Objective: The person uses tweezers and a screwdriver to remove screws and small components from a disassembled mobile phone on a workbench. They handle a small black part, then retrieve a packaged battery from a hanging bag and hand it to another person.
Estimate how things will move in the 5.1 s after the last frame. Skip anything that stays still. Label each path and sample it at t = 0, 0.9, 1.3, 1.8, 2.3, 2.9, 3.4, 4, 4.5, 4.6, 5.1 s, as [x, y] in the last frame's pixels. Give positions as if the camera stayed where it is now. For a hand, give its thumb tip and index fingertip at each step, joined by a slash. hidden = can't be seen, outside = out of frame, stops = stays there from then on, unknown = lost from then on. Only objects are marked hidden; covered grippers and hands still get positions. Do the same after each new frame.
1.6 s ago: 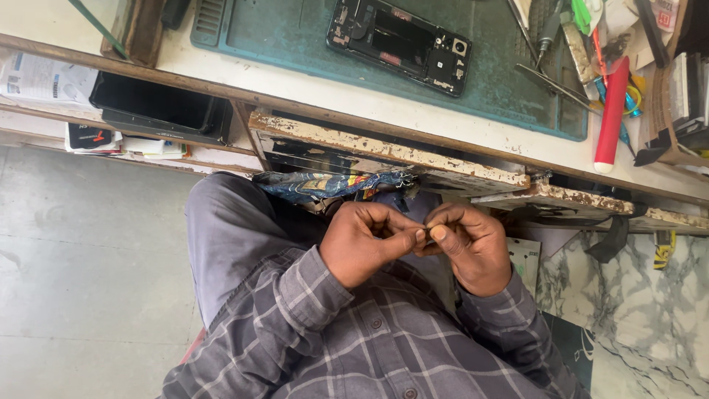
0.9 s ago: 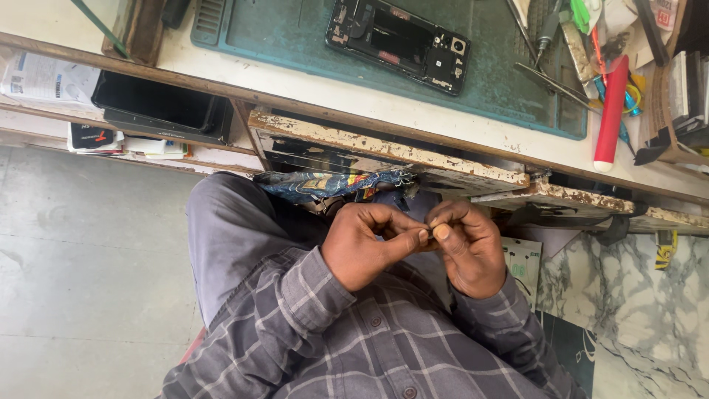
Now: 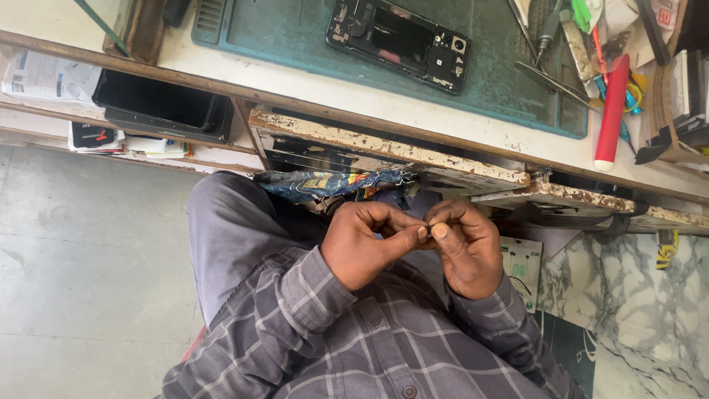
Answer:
tiny black part: [429, 229] hidden hidden [504, 40] [510, 41] [489, 28] [485, 32] outside stops
left hand: [421, 234]/[420, 233] [484, 145]/[478, 139] [512, 36]/[503, 42] [500, 39]/[494, 40] [505, 40]/[501, 35] [435, 32]/[434, 24] [262, 66]/[256, 44] [255, 95]/[254, 83] [262, 102]/[261, 90] [264, 102]/[262, 91] [268, 103]/[267, 88]
right hand: [442, 228]/[434, 223] [532, 100]/[537, 101] [545, 47]/[556, 42] [559, 34]/[562, 19] [526, 47]/[537, 33] [506, 30]/[508, 24] [503, 30]/[504, 27] [506, 3]/outside outside outside outside

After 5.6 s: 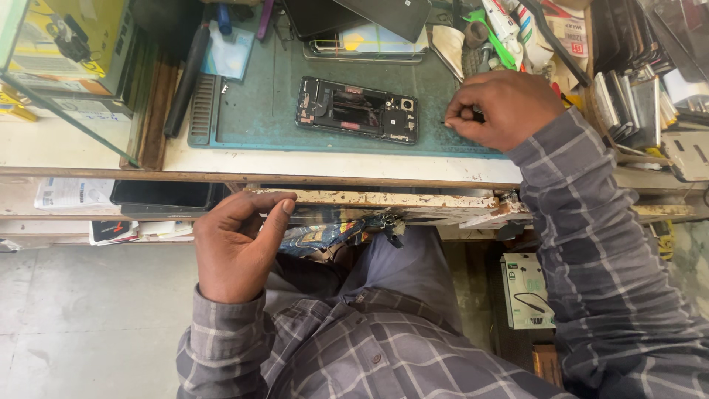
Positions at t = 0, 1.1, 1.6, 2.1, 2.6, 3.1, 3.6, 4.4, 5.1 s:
tiny black part: [443, 122] [429, 153] stops
blue-grey keypad phone: hidden hidden hidden [54, 6] [382, 303] [392, 321] [355, 302] [362, 300] [374, 303]
left hand: [287, 206]/[287, 197] outside outside outside [346, 319]/[342, 274] [394, 350]/[379, 291] [337, 297]/[330, 255] [375, 305]/[331, 255] [392, 315]/[357, 263]
right hand: [451, 125]/[456, 120] [491, 200]/[494, 194] [481, 221]/[485, 207] [486, 218]/[491, 209] [441, 299]/[429, 261] [401, 361]/[393, 291] [403, 334]/[376, 297] [397, 328]/[368, 289] [397, 332]/[370, 297]

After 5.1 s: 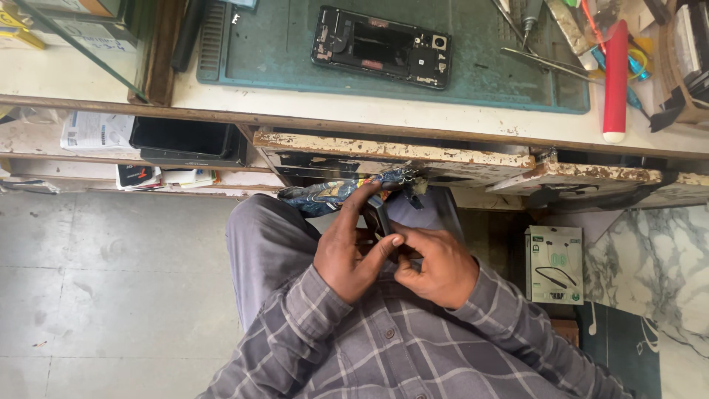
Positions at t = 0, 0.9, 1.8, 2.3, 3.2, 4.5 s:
blue-grey keypad phone: [383, 225] [381, 241] [374, 225] [367, 227] [256, 160] hidden
left hand: [400, 239]/[373, 182] [392, 249]/[378, 196] [356, 234]/[379, 164] [337, 202]/[355, 171] [291, 172]/[276, 122] outside
right hand: [401, 258]/[380, 220] [404, 277]/[382, 226] [429, 244]/[404, 210] [391, 267]/[382, 218] [392, 270]/[386, 235] [414, 257]/[407, 224]

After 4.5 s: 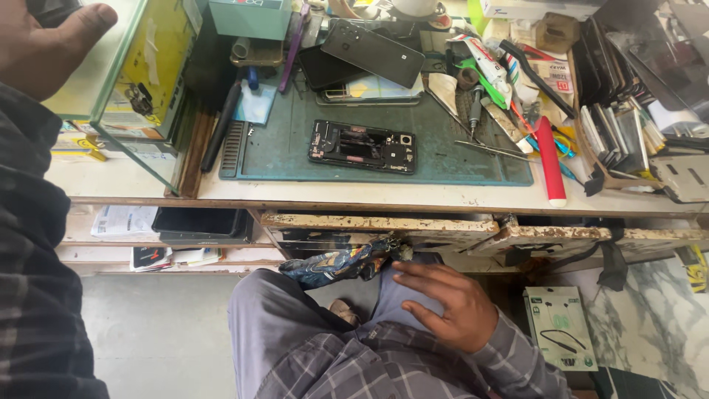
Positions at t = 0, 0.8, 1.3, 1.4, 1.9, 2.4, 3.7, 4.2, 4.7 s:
disassembled black smartphone: [362, 147] [362, 147] [362, 147] [362, 147] [362, 147] [372, 136] [399, 139] [404, 140] [405, 142]
metal tweezers: [493, 151] [493, 151] [493, 151] [493, 151] [493, 151] [493, 151] [504, 163] [496, 170] [494, 174]
left hand: [105, 23]/[102, 41] [138, 226]/[111, 224] [188, 219]/[147, 215] [188, 219]/[147, 214] [183, 224]/[181, 223] [349, 142]/[338, 106] [385, 175]/[393, 105] stops
right hand: [406, 308]/[397, 278] [452, 243]/[446, 229] [458, 196]/[458, 187] [458, 199]/[457, 190] [463, 200]/[464, 191] [523, 154]/[524, 136] [478, 164]/[489, 155] [469, 172]/[482, 164] [466, 174]/[479, 168]

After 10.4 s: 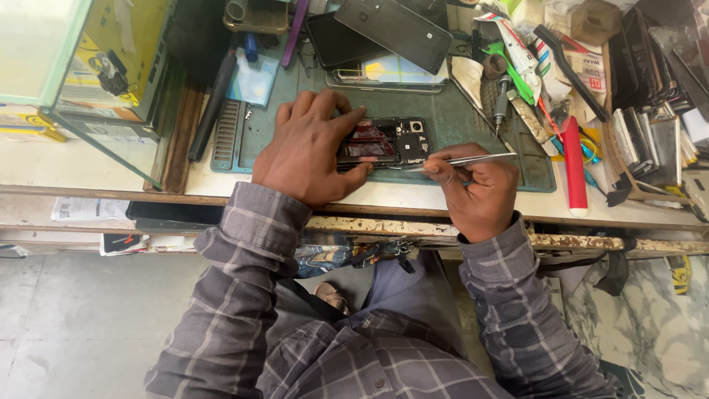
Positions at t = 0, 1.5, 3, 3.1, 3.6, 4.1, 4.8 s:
metal tweezers: [456, 161] [453, 170] [417, 219] [415, 224] [454, 208] [415, 204] [410, 211]
thin small flex strip: hidden [397, 177] [370, 184] [369, 184] [373, 181] [374, 183] [375, 187]
left hand: [367, 169]/[359, 110] [363, 175]/[362, 124] [361, 190]/[352, 184] [358, 191]/[347, 188] [359, 186]/[350, 185] [361, 189]/[359, 181] [359, 194]/[360, 183]
right hand: [427, 164]/[433, 160] [425, 170]/[431, 169] [388, 226]/[402, 206] [385, 231]/[397, 211] [425, 213]/[427, 201] [384, 194]/[390, 176] [380, 196]/[388, 184]

